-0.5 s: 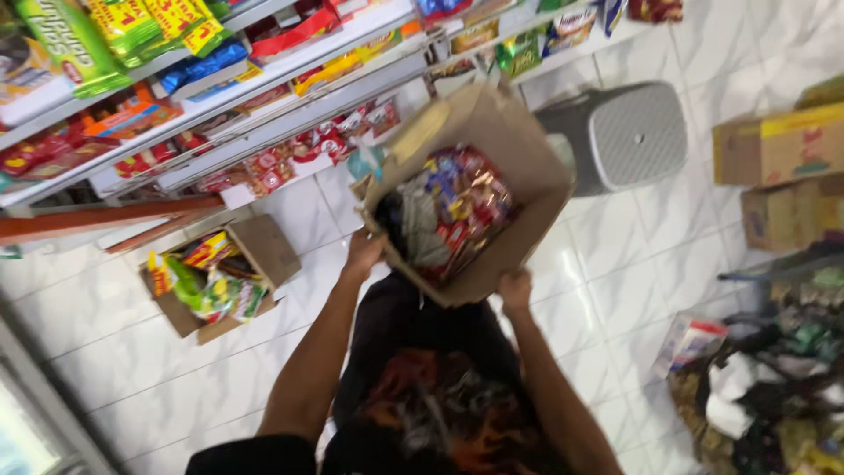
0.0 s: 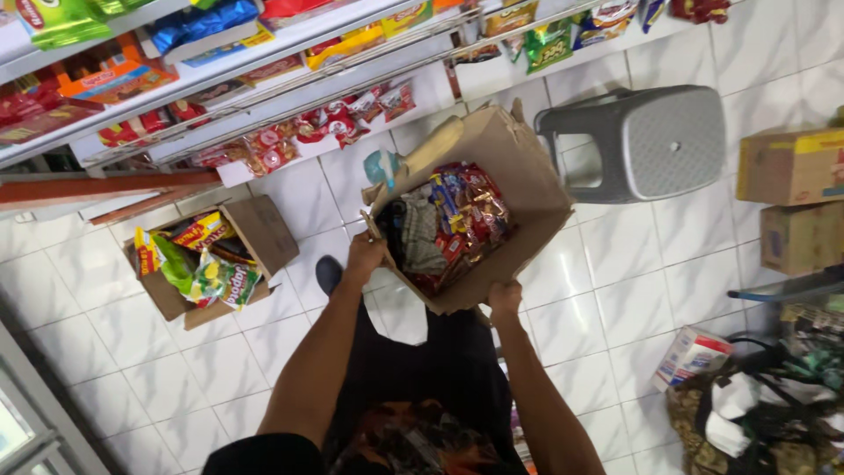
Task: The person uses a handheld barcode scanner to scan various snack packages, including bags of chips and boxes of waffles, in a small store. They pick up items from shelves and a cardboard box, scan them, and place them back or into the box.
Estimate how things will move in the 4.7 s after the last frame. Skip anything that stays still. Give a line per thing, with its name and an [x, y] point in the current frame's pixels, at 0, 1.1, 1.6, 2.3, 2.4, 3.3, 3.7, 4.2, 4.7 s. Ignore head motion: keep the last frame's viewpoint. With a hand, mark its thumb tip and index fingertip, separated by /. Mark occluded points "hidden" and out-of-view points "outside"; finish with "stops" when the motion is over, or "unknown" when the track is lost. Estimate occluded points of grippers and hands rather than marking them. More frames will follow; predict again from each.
large cardboard box of candy wrappers: [468, 211] [403, 185] [387, 187] [401, 191] [396, 197] [386, 191] stops
gray plastic stool: [659, 142] [659, 142] [659, 142] [659, 142] [659, 142] [588, 206] [564, 215] [545, 251] [464, 251]
left hand: [383, 239]/[386, 239] [332, 194]/[333, 194] [326, 205]/[319, 191] [371, 209]/[363, 192] [400, 219]/[398, 200] [573, 192]/[583, 156] [567, 190]/[560, 164] [496, 232]/[493, 206] [346, 284]/[338, 256]
right hand: [495, 281]/[494, 271] [408, 235]/[409, 235] [425, 229]/[436, 228] [462, 241]/[464, 238] [475, 246]/[477, 241] [598, 240]/[609, 252] [590, 237]/[589, 243] [568, 292]/[585, 286] [470, 334]/[508, 302]

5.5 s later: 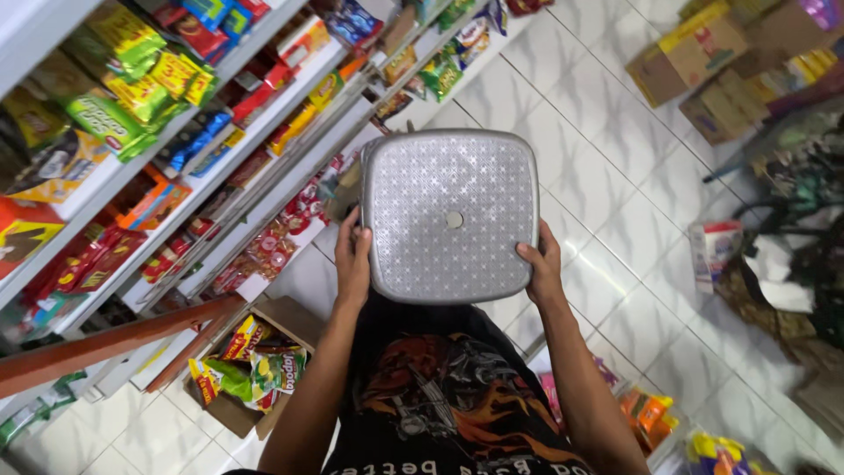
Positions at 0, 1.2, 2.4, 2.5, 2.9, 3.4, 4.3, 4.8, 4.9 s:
gray plastic stool: [452, 218] [299, 345] [224, 383] [224, 383] [224, 383] [224, 383] hidden hidden hidden
cardboard box of chip bags: [253, 369] [253, 369] [253, 369] [239, 371] [230, 380] [237, 471] [308, 314] [287, 322] [274, 327]
left hand: [368, 233]/[361, 211] [323, 374]/[293, 373] [274, 433]/[279, 444] [268, 433]/[278, 435] [249, 442]/[257, 437] outside [341, 382]/[357, 382] [323, 398]/[339, 391] [312, 412]/[329, 405]
right hand: [519, 248]/[522, 218] [372, 313]/[365, 286] [275, 366]/[266, 333] [269, 359]/[272, 322] [276, 366]/[269, 361] [275, 434]/[265, 430] [368, 259]/[356, 251] [342, 292]/[328, 282] [335, 296]/[324, 285]

